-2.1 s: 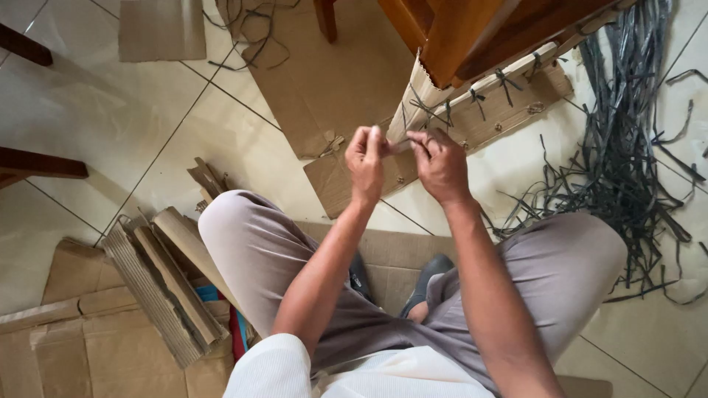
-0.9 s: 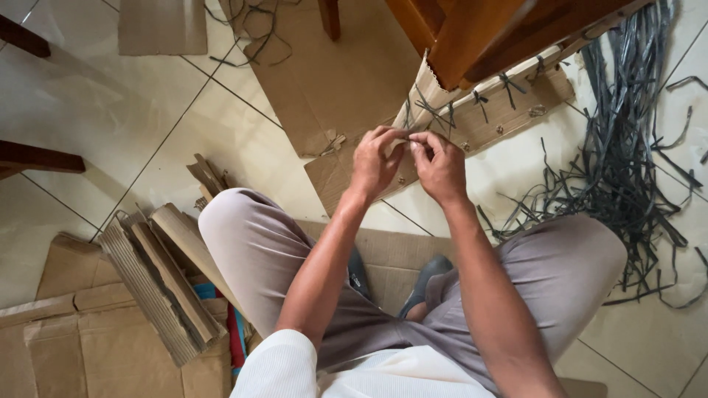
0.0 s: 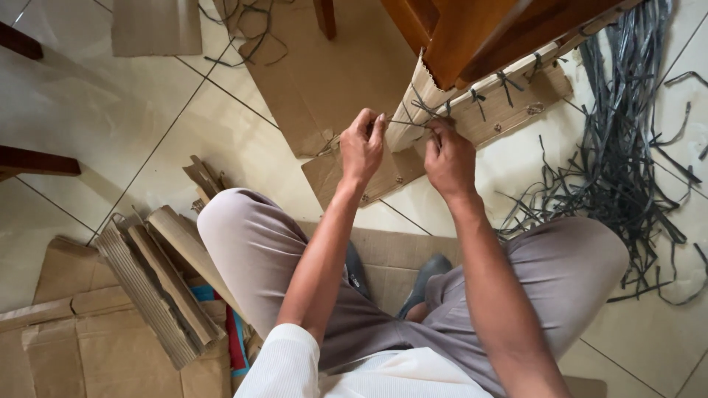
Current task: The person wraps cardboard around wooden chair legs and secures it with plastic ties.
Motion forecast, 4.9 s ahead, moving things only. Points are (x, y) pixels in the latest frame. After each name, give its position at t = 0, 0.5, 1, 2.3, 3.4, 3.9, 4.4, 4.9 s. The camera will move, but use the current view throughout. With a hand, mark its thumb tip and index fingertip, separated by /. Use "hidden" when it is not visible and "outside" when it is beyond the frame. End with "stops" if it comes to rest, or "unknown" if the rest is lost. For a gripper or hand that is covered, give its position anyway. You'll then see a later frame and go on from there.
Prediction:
left hand: (383, 115)/(378, 125) (385, 112)/(378, 120) (383, 107)/(378, 111) (409, 123)/(405, 124) (407, 123)/(408, 129) (402, 127)/(405, 128) (402, 110)/(403, 112) (408, 111)/(409, 111)
right hand: (433, 133)/(429, 126) (432, 140)/(428, 134) (434, 136)/(431, 130) (411, 138)/(415, 134) (416, 135)/(416, 128) (412, 139)/(411, 132) (417, 141)/(422, 137) (413, 142)/(415, 142)

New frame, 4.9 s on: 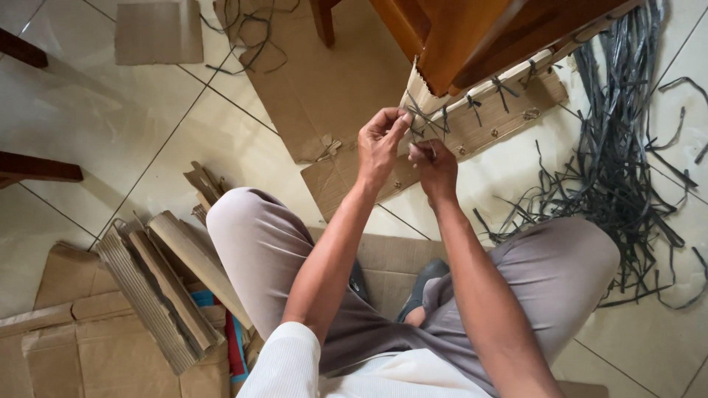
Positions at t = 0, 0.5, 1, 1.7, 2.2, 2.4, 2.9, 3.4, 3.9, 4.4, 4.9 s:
wooden chair: (460, 38) (460, 38) (460, 38) (478, 25) (477, 21) (475, 38) stops
corrugated cardboard leg wrap: (418, 102) (418, 102) (418, 102) (424, 105) (435, 90) (436, 94) (437, 97) (431, 98) (424, 102) (427, 111) (427, 111)
dark plastic tie: (413, 132) (414, 132) (426, 125) stops
left hand: (406, 118)/(407, 118) (404, 118)/(405, 115) (402, 111)/(403, 65) (429, 124)/(430, 76) (438, 108)/(431, 68) (438, 111)/(431, 69) (414, 109)/(428, 74) (407, 127)/(411, 95) (404, 126)/(399, 98) (418, 179)/(422, 167) (452, 220)/(460, 214)
right hand: (412, 148)/(414, 148) (416, 152)/(421, 145) (544, 62)/(562, 33) (545, 70)/(611, 28) (517, 56)/(527, 42) (436, 130)/(439, 116) (415, 128)/(426, 118) (415, 126)/(426, 116) (415, 139)/(428, 115) (436, 201)/(443, 187) (482, 239)/(486, 235)

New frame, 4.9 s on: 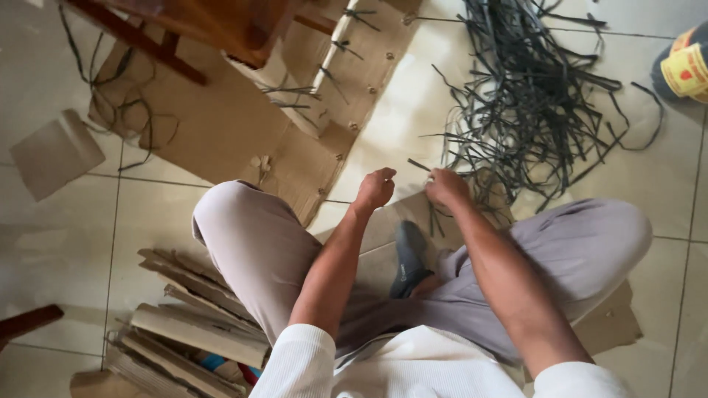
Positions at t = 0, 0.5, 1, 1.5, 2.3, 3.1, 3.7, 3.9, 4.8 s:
dark plastic tie: hidden (461, 162) (424, 138) (374, 136) (352, 106) (323, 115) (317, 133) (316, 137) (324, 166)
left hand: (389, 180)/(394, 171) (391, 177)/(394, 170) (417, 154)/(415, 132) (364, 132)/(371, 128) (274, 144)/(282, 145) (267, 120)/(261, 86) (279, 142)/(284, 143) (285, 149)/(290, 149) (317, 161)/(318, 164)
right hand: (426, 182)/(430, 176) (464, 159)/(464, 153) (438, 123)/(425, 123) (389, 139)/(378, 140) (395, 107)/(398, 111) (303, 93)/(300, 84) (320, 116)/(328, 122) (322, 121)/(328, 128) (313, 145)/(312, 147)

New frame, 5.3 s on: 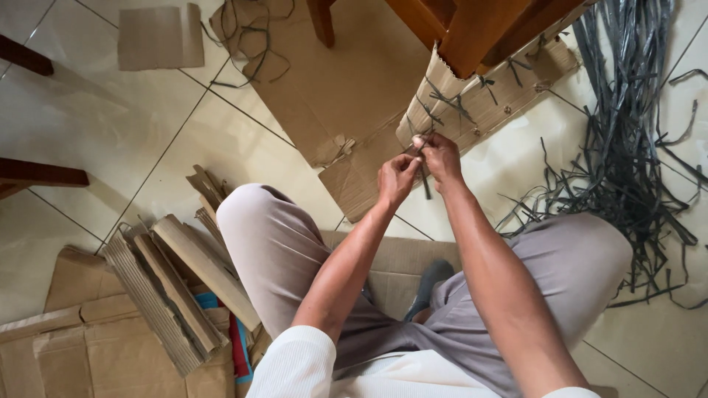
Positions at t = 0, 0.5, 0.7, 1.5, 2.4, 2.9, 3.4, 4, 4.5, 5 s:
dark plastic tie: (421, 164) (407, 143) (406, 142) (404, 140) (412, 135) (409, 143) (409, 129) (413, 138) (413, 133) (407, 137)
left hand: (418, 159)/(416, 161) (401, 143)/(406, 148) (401, 142)/(404, 148) (395, 137)/(395, 146) (408, 143)/(413, 132) (397, 149)/(396, 149) (389, 128)/(386, 129) (395, 148)/(404, 141) (398, 134)/(399, 138) (390, 141)/(400, 135)
right hand: (416, 140)/(415, 142) (415, 141)/(413, 145) (414, 141)/(415, 149) (417, 146)/(413, 138) (414, 141)/(417, 140) (423, 139)/(421, 132) (433, 133)/(431, 130) (424, 142)/(419, 134) (426, 139)/(421, 137) (420, 141)/(417, 132)

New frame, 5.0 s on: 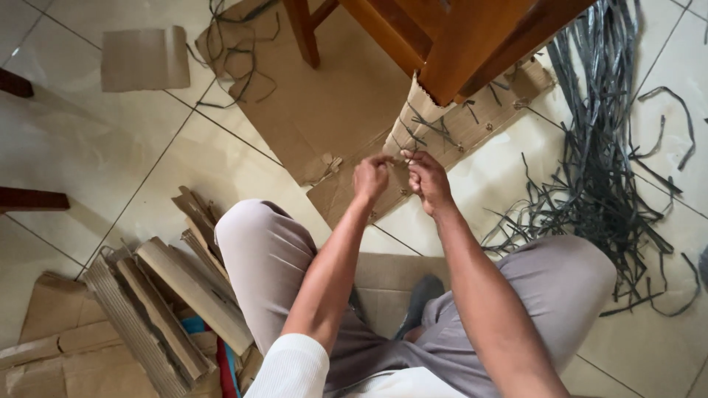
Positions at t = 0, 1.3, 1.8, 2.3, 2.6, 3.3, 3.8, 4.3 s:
dark plastic tie: (398, 159) (406, 166) (405, 163) (405, 163) (406, 163) (402, 156) (412, 175) (412, 175)
left hand: (382, 163)/(391, 157) (395, 153)/(395, 157) (395, 154)/(395, 161) (393, 157)/(393, 155) (395, 158)/(396, 159) (383, 143)/(389, 149) (377, 132)/(379, 133) (358, 68)/(355, 65)
right hand: (411, 164)/(408, 155) (402, 167)/(401, 163) (404, 163)/(409, 161) (403, 168)/(402, 160) (403, 167)/(402, 161) (419, 160)/(418, 168) (458, 155)/(457, 156) (543, 71)/(531, 82)

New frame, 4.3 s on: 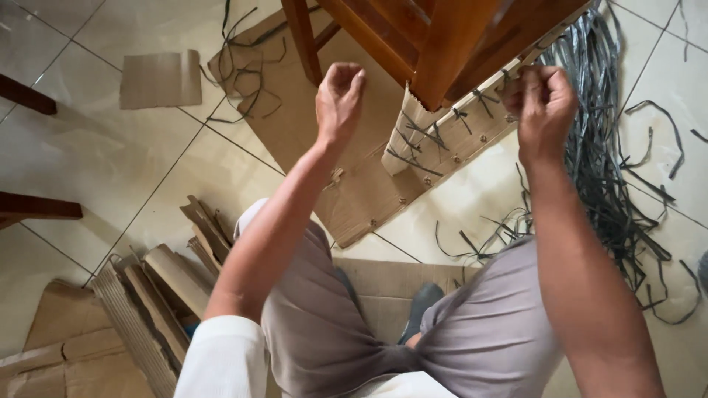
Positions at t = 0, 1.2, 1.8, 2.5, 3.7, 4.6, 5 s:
dark plastic tie: hidden hidden hidden hidden hidden (519, 243) (503, 203)
left hand: (362, 72)/(359, 70) (333, 29)/(368, 36) (337, 41)/(362, 36) (426, 142)/(419, 145) (429, 215)/(427, 208) (423, 214)/(422, 208) (426, 209)/(425, 204)
right hand: (531, 70)/(521, 81) (485, 67)/(538, 36) (499, 51)/(542, 14) (506, 134)/(497, 136) (498, 243)/(510, 243) (516, 228)/(522, 224) (487, 209)/(500, 201)

